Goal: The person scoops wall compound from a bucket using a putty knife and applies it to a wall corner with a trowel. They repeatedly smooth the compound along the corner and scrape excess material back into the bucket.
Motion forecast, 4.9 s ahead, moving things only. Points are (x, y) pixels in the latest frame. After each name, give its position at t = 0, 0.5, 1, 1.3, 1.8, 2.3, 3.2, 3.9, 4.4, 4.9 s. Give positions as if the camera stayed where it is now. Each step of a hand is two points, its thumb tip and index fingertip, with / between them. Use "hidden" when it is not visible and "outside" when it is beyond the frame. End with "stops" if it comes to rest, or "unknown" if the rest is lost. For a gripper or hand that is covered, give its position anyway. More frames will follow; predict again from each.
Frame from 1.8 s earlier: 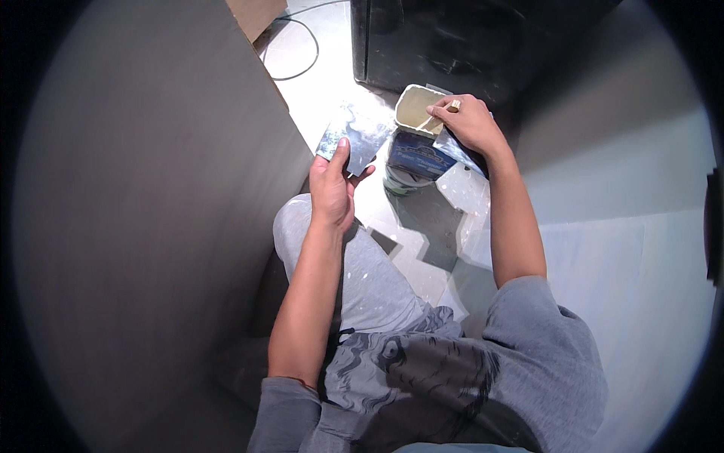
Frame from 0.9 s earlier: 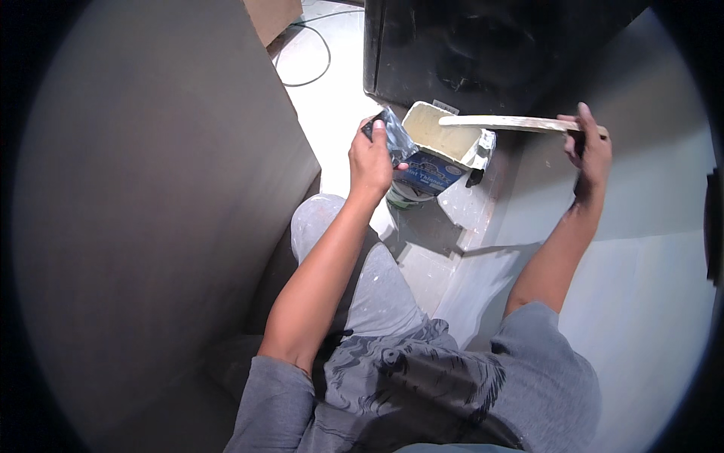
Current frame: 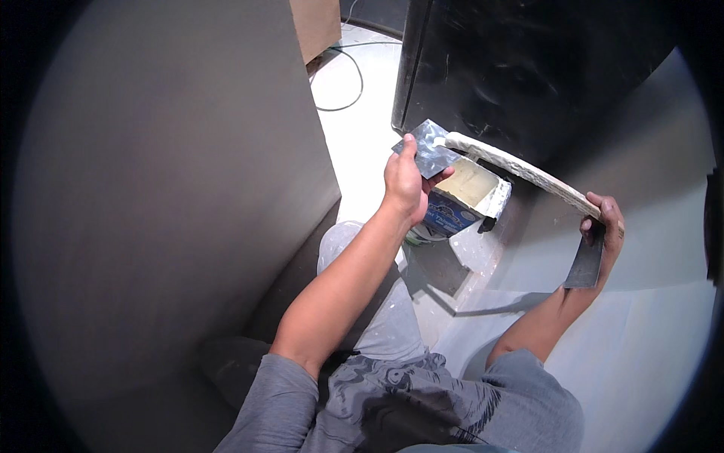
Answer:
square metal scraper blade: (429, 148) (436, 142) (437, 166) (432, 172) (437, 172) (372, 200) (208, 316) (244, 302) (270, 291) (277, 299)
square metal scraper blade: (586, 257) (591, 252) (591, 250) (595, 252) (593, 254) (526, 236) (314, 303) (267, 291) (291, 261) (344, 211)
wooden stirring stick: (526, 172) (530, 183) (532, 182) (539, 181) (541, 176) (499, 187) (482, 207) stops
left hand: (412, 135)/(435, 141) (431, 146)/(431, 142) (428, 157)/(430, 164) (422, 158)/(422, 167) (415, 164)/(430, 166) (345, 186)/(367, 186) (190, 328)/(195, 308) (247, 310)/(242, 295) (249, 302)/(263, 286) (275, 303)/(284, 292)
right hand: (611, 200)/(592, 196) (613, 191)/(594, 192) (613, 187)/(595, 188) (621, 189)/(602, 189) (624, 197)/(604, 196) (542, 167)/(540, 169) (302, 273)/(297, 300) (276, 285)/(271, 290) (292, 259)/(286, 262) (350, 218)/(351, 213)

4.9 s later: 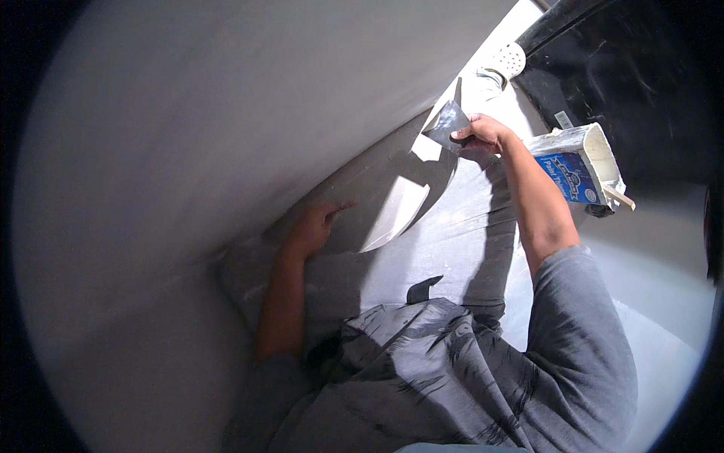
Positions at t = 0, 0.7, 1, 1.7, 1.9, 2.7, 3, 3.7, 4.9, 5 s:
square metal scraper blade: (337, 210) (345, 222) (345, 224) (345, 227) (344, 230) (340, 251) (343, 250) (337, 255) (342, 206) (358, 182)
square metal scraper blade: (447, 126) (441, 108) (438, 104) (413, 121) (398, 132) (315, 195) (398, 153) (432, 109) (429, 144) (481, 155)
left hand: (333, 214)/(349, 202) (333, 230)/(352, 219) (333, 232)/(348, 222) (327, 235)/(345, 224) (330, 237)/(348, 226) (326, 256)/(337, 246) (329, 254)/(341, 245) (320, 256)/(333, 246) (330, 221)/(334, 199) (342, 207)/(349, 177)
right hand: (452, 135)/(453, 131) (443, 118)/(442, 113) (437, 116)/(438, 110) (412, 131)/(412, 128) (397, 141)/(396, 140) (314, 207)/(318, 205) (396, 159)/(402, 160) (430, 120)/(431, 113) (441, 159)/(440, 140) (484, 175)/(487, 149)

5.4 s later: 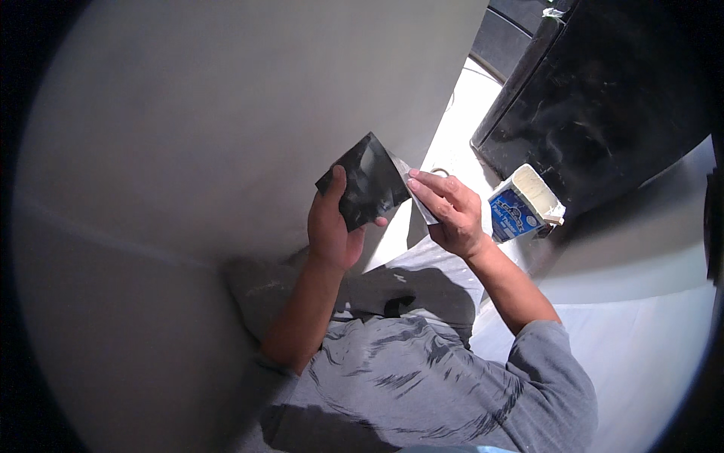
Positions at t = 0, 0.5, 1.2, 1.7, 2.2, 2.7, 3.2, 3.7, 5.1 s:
square metal scraper blade: (364, 181) (385, 161) (287, 212) (336, 223) (395, 224) (369, 219) (327, 272) (359, 266) (414, 191)
square metal scraper blade: (415, 193) (460, 153) (390, 238) (402, 222) (446, 206) (413, 200) (430, 197) (411, 188) (424, 155)
left hand: (339, 165)/(360, 161) (377, 166)/(375, 141) (297, 226)/(267, 203) (324, 251)/(313, 207) (384, 240)/(403, 222) (350, 221)/(364, 204) (320, 266)/(314, 249) (348, 260)/(349, 254) (390, 180)/(400, 176)
right hand: (423, 199)/(409, 183) (466, 161)/(471, 143) (402, 234)/(377, 222) (408, 212)/(398, 218) (456, 200)/(442, 202) (423, 216)/(408, 196) (433, 198)/(431, 200) (412, 197)/(412, 193) (435, 169)/(433, 167)

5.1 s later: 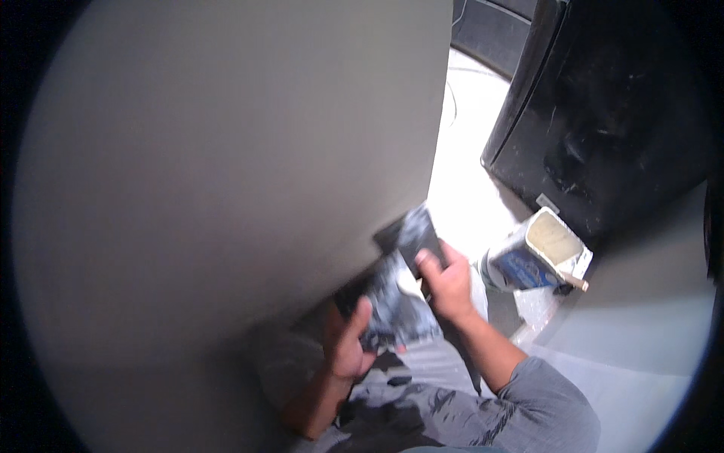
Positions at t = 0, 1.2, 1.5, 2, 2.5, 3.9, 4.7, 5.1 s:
square metal scraper blade: (409, 236) (506, 361) (570, 410) (628, 447) hidden hidden hidden hidden
right hand: (421, 256)/(424, 245) (520, 358)/(509, 352) (579, 419)/(571, 404) unknown

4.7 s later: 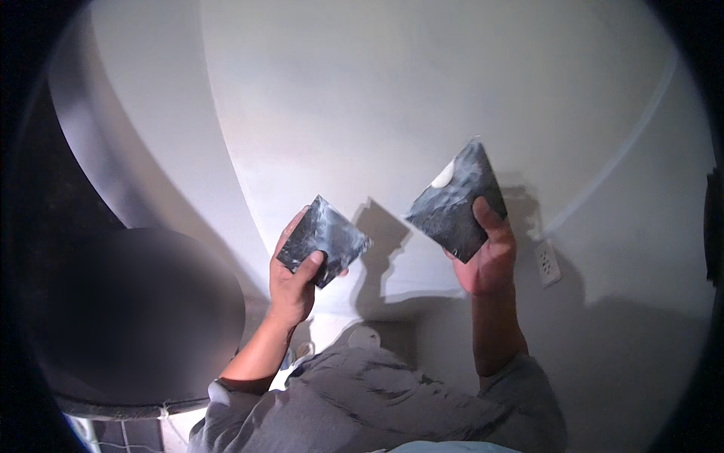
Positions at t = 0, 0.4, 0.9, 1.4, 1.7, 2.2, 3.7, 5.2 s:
square metal scraper blade: (324, 241) (204, 197) (240, 212) (255, 220) (256, 218) (254, 221) (255, 218) (242, 211)
left hand: (319, 251)/(310, 213) (180, 197)/(196, 188) (214, 215)/(231, 201) (228, 220)/(246, 205) (230, 220)/(248, 204) (228, 218)/(245, 206) (227, 217)/(247, 202) (218, 212)/(232, 197)

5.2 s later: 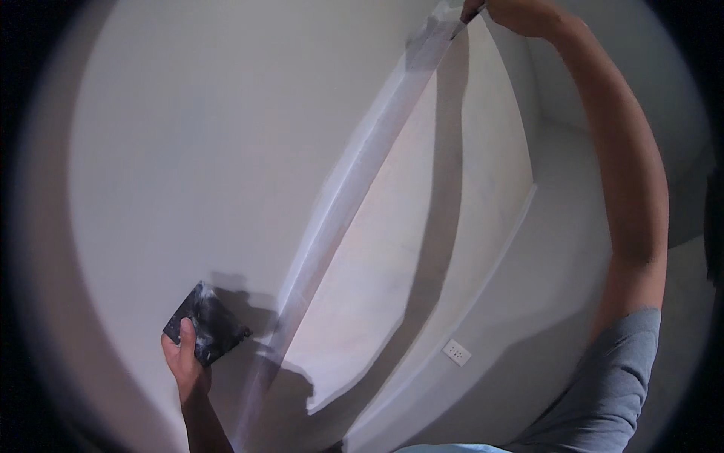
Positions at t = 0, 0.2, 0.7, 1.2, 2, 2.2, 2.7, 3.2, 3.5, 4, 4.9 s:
square metal scraper blade: (206, 324) (210, 317) (346, 327) (324, 314) (214, 305) (214, 307) (213, 305) (214, 309) (219, 305) (217, 314) (210, 310)
square metal scraper blade: (468, 16) (529, 62) (418, 317) (380, 315) (446, 39) (446, 39) (446, 37) (476, 40) (440, 50) (433, 54) (464, 56)
left hand: (180, 321)/(185, 307) (180, 318)/(188, 302) (327, 323)/(323, 288) (326, 326)/(343, 300) (209, 309)/(203, 286) (210, 313)/(203, 287) (201, 331)/(199, 289) (205, 336)/(207, 289) (208, 325)/(210, 287) (206, 358)/(210, 293) (202, 332)/(204, 293)
right hand: (497, 8)/(471, 13) (554, 72)/(531, 56) (397, 337)/(408, 303) (407, 314)/(369, 289) (469, 27)/(451, 29) (464, 35)/(447, 38) (462, 29)/(441, 35) (499, 33)/(474, 40) (465, 39)/(443, 43) (451, 43)/(427, 50) (485, 51)/(458, 55)

